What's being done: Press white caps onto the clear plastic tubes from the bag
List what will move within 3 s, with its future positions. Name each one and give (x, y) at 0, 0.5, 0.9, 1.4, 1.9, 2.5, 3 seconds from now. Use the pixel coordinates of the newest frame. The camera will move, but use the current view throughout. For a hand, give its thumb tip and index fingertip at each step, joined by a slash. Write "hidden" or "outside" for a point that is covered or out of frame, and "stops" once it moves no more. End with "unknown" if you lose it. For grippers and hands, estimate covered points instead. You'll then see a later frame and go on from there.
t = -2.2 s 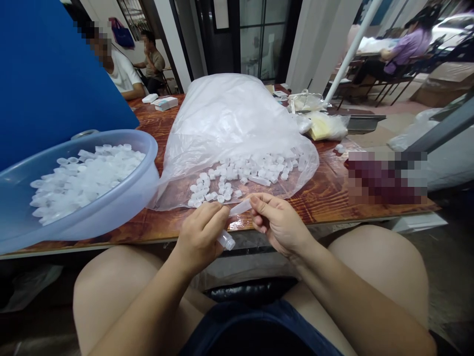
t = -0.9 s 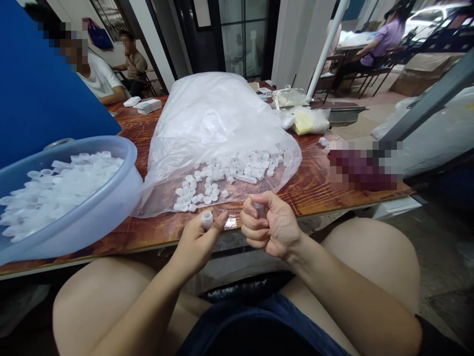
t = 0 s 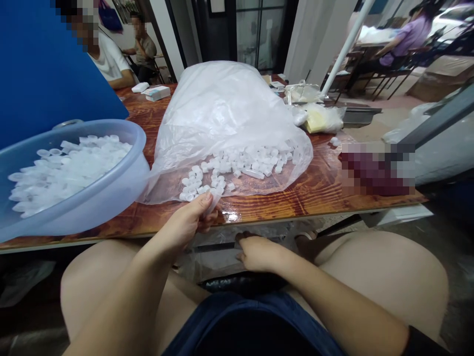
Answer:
clear plastic tube: (212, 203) (219, 198) (215, 195) (217, 197) (219, 197) (216, 194) (224, 200)
left hand: (217, 193)/(214, 212) (219, 198)/(214, 206) (215, 195)/(210, 201) (216, 197)/(215, 203) (215, 196)/(219, 198) (216, 201)/(217, 194) (219, 206)/(223, 201)
right hand: (235, 259)/(233, 246) (234, 199)/(229, 199) (231, 190)/(228, 184) (230, 197)/(227, 198) (232, 193)/(232, 171) (227, 202)/(229, 208) (240, 208)/(238, 198)

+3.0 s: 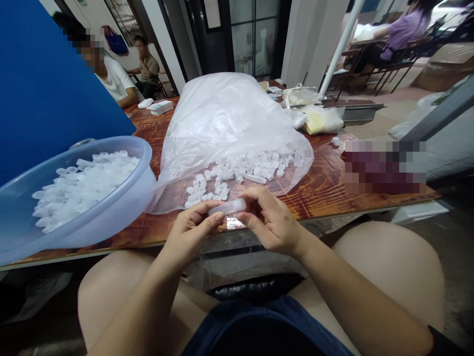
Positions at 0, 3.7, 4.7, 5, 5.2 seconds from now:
clear plastic tube: hidden (195, 164) (192, 206) (195, 208) (194, 209)
left hand: (223, 214)/(227, 208) (201, 155)/(205, 153) (211, 196)/(200, 203) (214, 196)/(201, 208) (213, 198)/(200, 209)
right hand: (243, 214)/(240, 205) (235, 195)/(228, 197) (236, 205)/(226, 197) (234, 205)/(224, 207) (230, 210)/(221, 211)

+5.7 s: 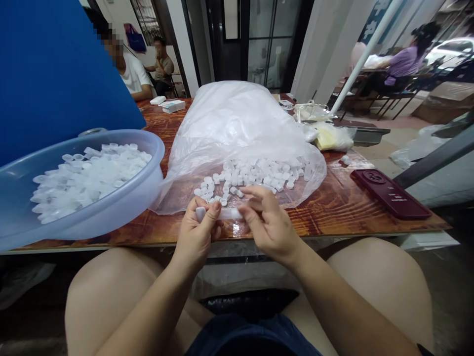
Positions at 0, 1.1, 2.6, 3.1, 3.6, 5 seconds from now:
clear plastic tube: (228, 214) (235, 221) hidden hidden hidden hidden
clear plastic tube: (201, 213) (208, 235) (187, 217) (187, 211) (222, 217) (232, 217)
left hand: (224, 202)/(207, 215) (219, 202)/(221, 234) (187, 216)/(191, 204) (192, 203)/(197, 189) (229, 216)/(226, 208) (235, 215)/(231, 217)
right hand: (242, 215)/(243, 190) (249, 232)/(241, 220) (227, 266)/(231, 276) (231, 251)/(233, 249) (260, 199)/(241, 188) (248, 216)/(243, 195)

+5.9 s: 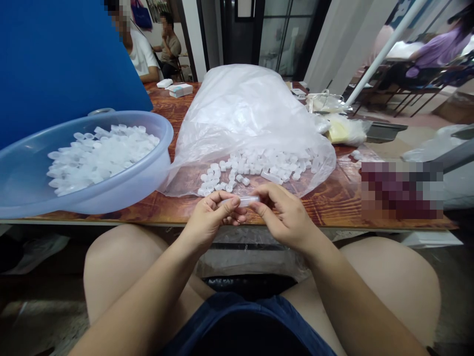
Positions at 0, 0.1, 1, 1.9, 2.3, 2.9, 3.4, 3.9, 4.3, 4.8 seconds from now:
clear plastic tube: (243, 201) (239, 201) (254, 209) hidden hidden hidden hidden hidden hidden hidden
left hand: (241, 199)/(237, 201) (243, 203)/(236, 202) (243, 213)/(241, 233) (239, 224)/(258, 211) (237, 192)/(241, 192) (270, 180)/(278, 179) (259, 197)/(263, 194) (255, 194)/(256, 190) (255, 191)/(260, 187) (252, 189)/(256, 185)
right hand: (254, 203)/(251, 198) (255, 201)/(251, 201) (258, 211)/(254, 204) (232, 253)/(253, 266) unknown

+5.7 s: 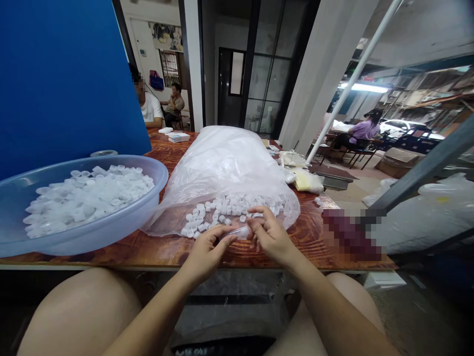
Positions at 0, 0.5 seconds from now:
right hand: (250, 223)/(249, 213) (240, 230)/(239, 229)

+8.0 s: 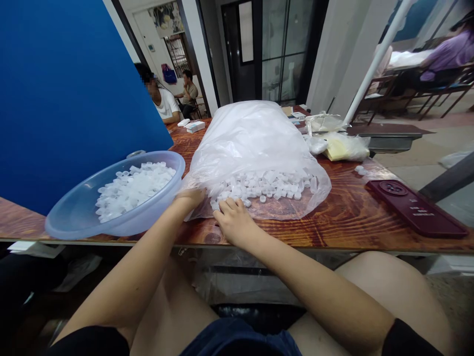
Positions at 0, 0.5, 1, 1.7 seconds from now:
handful of clear plastic tubes: hidden (203, 196) (196, 199) (192, 205)
right hand: (220, 219)/(219, 218) (217, 219)/(217, 217) (226, 206)/(222, 201) (235, 201)/(229, 193)

